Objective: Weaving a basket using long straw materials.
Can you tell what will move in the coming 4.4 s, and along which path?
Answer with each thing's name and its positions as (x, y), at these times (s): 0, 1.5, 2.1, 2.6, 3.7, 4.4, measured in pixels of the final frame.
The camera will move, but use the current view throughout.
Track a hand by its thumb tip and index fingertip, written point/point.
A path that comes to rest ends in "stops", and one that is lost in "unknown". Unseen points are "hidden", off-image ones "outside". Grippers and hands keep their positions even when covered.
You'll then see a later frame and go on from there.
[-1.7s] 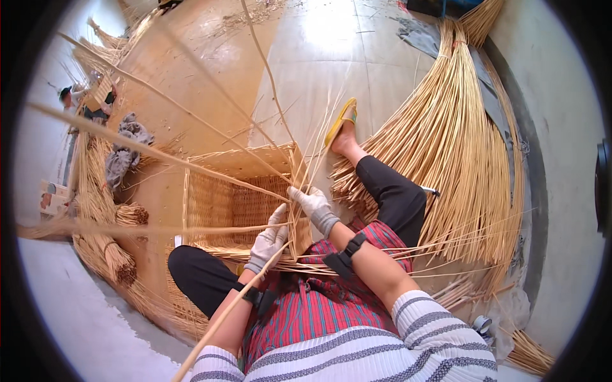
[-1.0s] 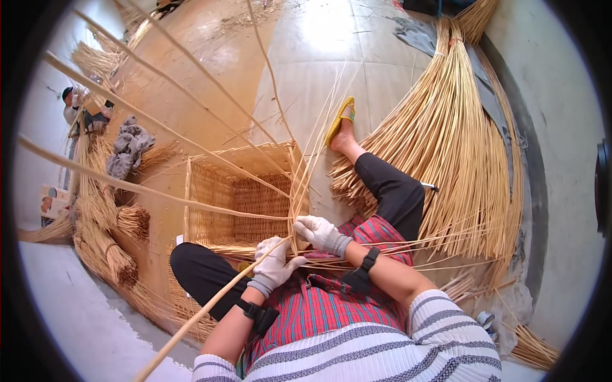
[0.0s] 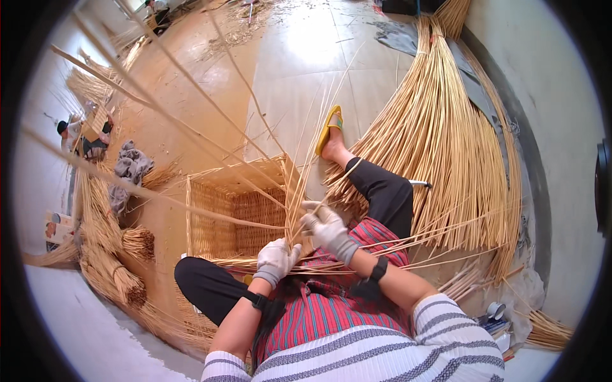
rectangular woven straw basket: (245, 214) (243, 216) (242, 213) (242, 215) (247, 226) (239, 229)
left hand: (299, 246)/(286, 247) (289, 217)/(291, 209) (290, 217)/(290, 209) (274, 209)/(289, 200) (297, 269)/(281, 267) (284, 255)/(279, 257)
right hand: (301, 219)/(302, 204) (297, 173)/(303, 164) (291, 192)/(282, 173) (295, 172)/(292, 159) (296, 233)/(305, 229) (273, 227)/(276, 198)

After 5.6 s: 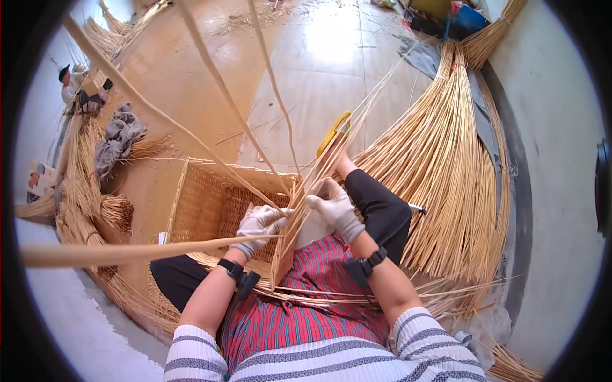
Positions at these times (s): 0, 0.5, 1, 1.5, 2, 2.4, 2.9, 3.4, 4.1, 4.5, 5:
left hand: (283, 223)/(287, 213) (280, 220)/(287, 204) (293, 224)/(289, 206) (292, 220)/(286, 205) (295, 222)/(290, 201) (271, 194)/(286, 199) (290, 203)/(288, 193) (286, 202)/(290, 193) (285, 203)/(290, 195) (286, 200)/(289, 193) (287, 201)/(296, 189)
right hand: (306, 200)/(311, 192) (319, 166)/(321, 160) (293, 186)/(302, 188) (264, 252)/(284, 245) (309, 208)/(309, 203) (271, 205)/(282, 178) (317, 171)/(322, 160) (316, 168)/(331, 156) (317, 185)/(323, 188) (288, 169)/(282, 149) (291, 162)/(309, 169)

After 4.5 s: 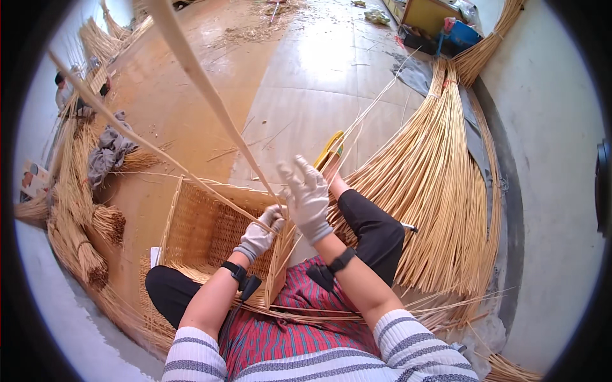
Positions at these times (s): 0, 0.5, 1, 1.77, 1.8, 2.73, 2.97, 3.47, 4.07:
rectangular woven straw basket: (226, 237) (229, 237) (230, 237) (226, 238) (224, 239) (227, 237) (235, 231) (231, 200) (201, 188)
left hand: (282, 221)/(285, 214) (283, 222)/(292, 210) (283, 223)/(295, 210) (283, 219)/(294, 204) (282, 223)/(294, 205) (280, 224)/(281, 202) (203, 254)/(183, 238) (209, 248)/(197, 240) (157, 221)/(159, 228)
right hand: (286, 192)/(280, 172) (288, 183)/(305, 189) (262, 258)/(287, 248) (275, 212)/(288, 188) (275, 202)/(287, 180) (287, 185)/(290, 188) (309, 188)/(313, 193) (319, 184)/(316, 190) (251, 138)/(252, 151)

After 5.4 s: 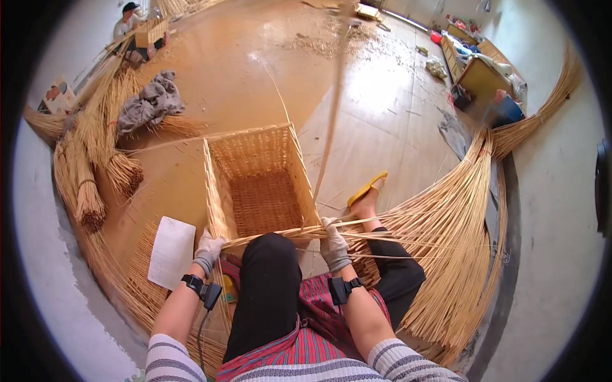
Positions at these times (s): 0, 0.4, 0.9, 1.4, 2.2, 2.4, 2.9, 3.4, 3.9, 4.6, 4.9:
rectangular woven straw basket: (260, 186) (260, 183) (259, 183) (257, 187) (255, 186) (257, 186) (258, 185) (260, 186) (259, 187) (262, 194) (274, 211)
left hand: (224, 238)/(218, 229) (220, 237)/(211, 231) (283, 238)/(277, 210) (285, 228)/(283, 224) (307, 228)/(315, 221) (307, 227)/(316, 222) (315, 234)/(316, 220) (319, 228)/(316, 222) (318, 227)/(313, 222) (323, 245)/(317, 240) (330, 277)/(326, 269)
right hand: (327, 221)/(326, 222) (320, 214)/(319, 217) (319, 213)/(319, 213) (318, 216)/(320, 219) (318, 212)/(316, 213) (323, 216)/(319, 220) (343, 228)/(339, 235) (352, 220)/(340, 231) (331, 233)/(327, 221) (322, 235)/(324, 229) (331, 265)/(336, 259)

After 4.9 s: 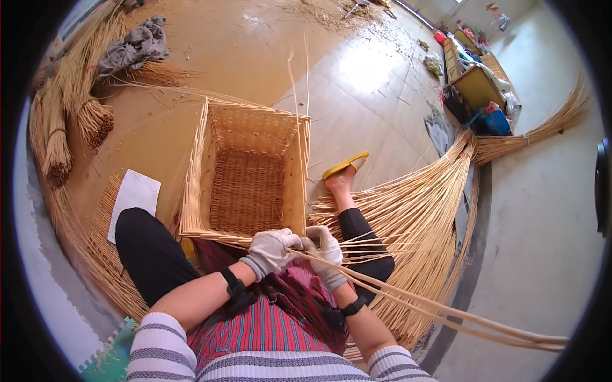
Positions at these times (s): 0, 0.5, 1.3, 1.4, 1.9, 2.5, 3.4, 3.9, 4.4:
left hand: (299, 254)/(295, 243) (302, 192)/(305, 190) (299, 199)/(307, 188) (286, 205)/(298, 197) (284, 232)/(296, 220) (275, 219)/(278, 214) (288, 215)/(287, 220) (278, 249)/(284, 239) (277, 249)/(285, 242)
right hand: (301, 240)/(307, 234) (304, 240)/(310, 228) (307, 227)/(303, 229) (310, 223)/(303, 228) (300, 217)/(296, 222) (292, 234)/(298, 228) (287, 224)/(297, 223) (322, 264)/(298, 243) (352, 255)/(356, 254)

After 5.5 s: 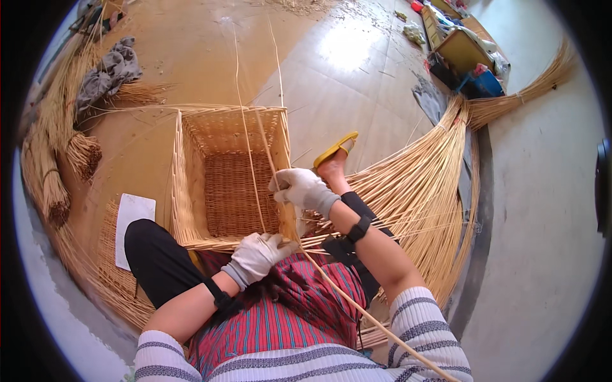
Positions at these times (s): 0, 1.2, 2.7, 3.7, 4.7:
left hand: (279, 253)/(293, 245) (298, 251)/(296, 246) (296, 249)/(298, 245) (244, 210)/(254, 211) (275, 206)/(279, 203)
right hand: (277, 199)/(274, 188) (287, 159)/(289, 145) (304, 196)/(303, 185) (304, 192)/(305, 187) (316, 207)/(311, 203)

